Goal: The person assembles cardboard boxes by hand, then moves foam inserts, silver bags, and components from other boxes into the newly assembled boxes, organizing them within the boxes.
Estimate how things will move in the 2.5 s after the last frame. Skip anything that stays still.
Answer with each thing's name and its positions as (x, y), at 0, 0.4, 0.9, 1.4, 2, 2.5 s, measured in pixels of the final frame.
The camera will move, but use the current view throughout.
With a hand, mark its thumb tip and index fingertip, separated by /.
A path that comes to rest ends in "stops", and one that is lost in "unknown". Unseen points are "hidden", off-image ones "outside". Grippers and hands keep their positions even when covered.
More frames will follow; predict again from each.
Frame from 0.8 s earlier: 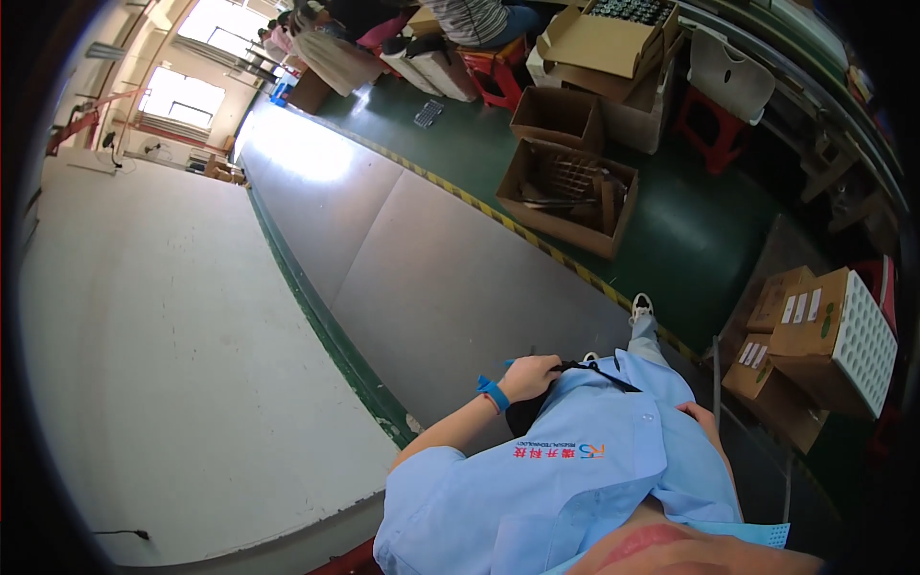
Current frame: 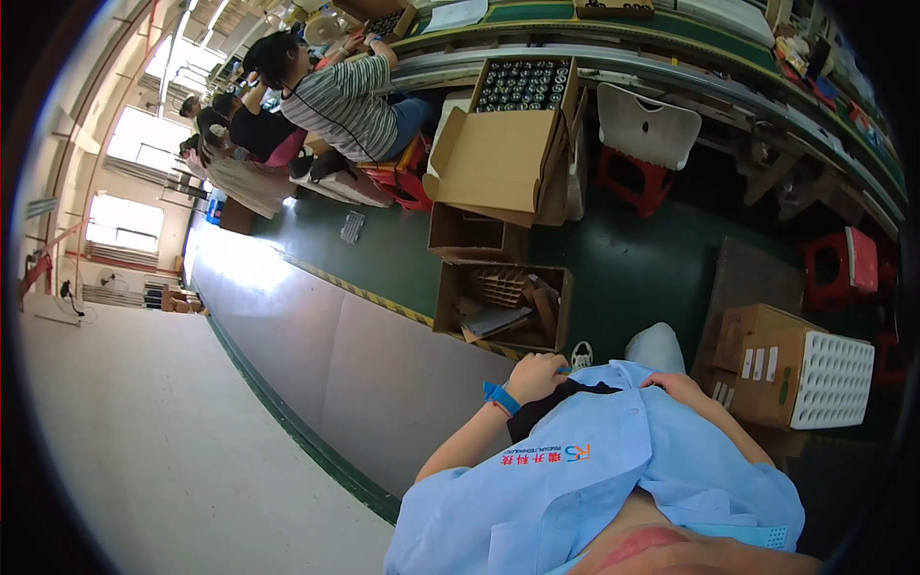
red stool with grey backrest seat: (643, 144) (643, 144) (643, 144) (645, 146) (627, 212) (621, 220)
left hand: (562, 378)/(562, 367) (558, 302)/(551, 299) (655, 152)/(649, 163) (647, 131)/(643, 138) (616, 227)/(610, 231) (601, 248)/(596, 250)
right hand: (651, 394)/(643, 388) (743, 284)/(742, 275) (758, 143)/(750, 132) (762, 90)/(753, 81) (758, 71)/(751, 56) outside

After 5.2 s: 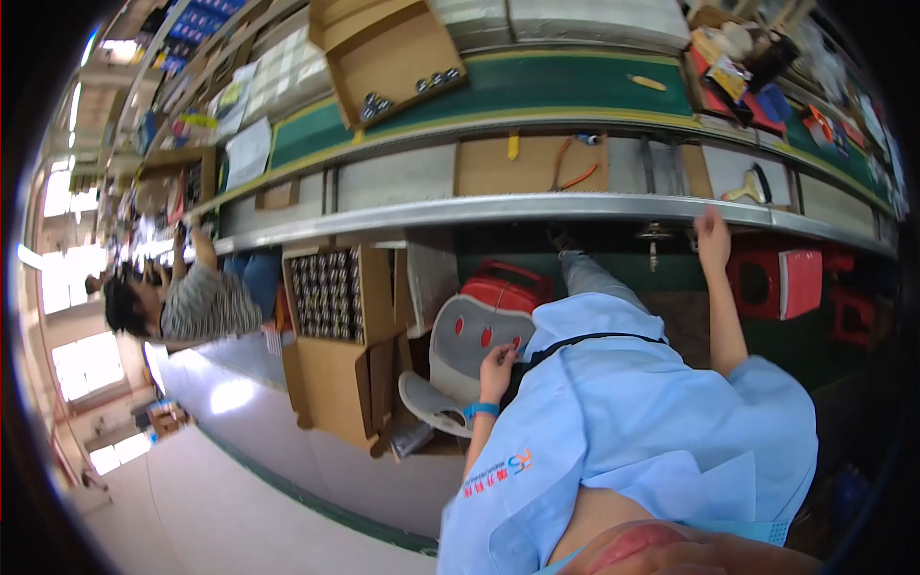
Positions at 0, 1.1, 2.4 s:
left hand: (511, 353)/(511, 349) (532, 347)/(529, 344) (417, 380)/(404, 385)
right hand: (694, 215)/(707, 202) (634, 255)/(644, 257) (544, 272)/(536, 268)

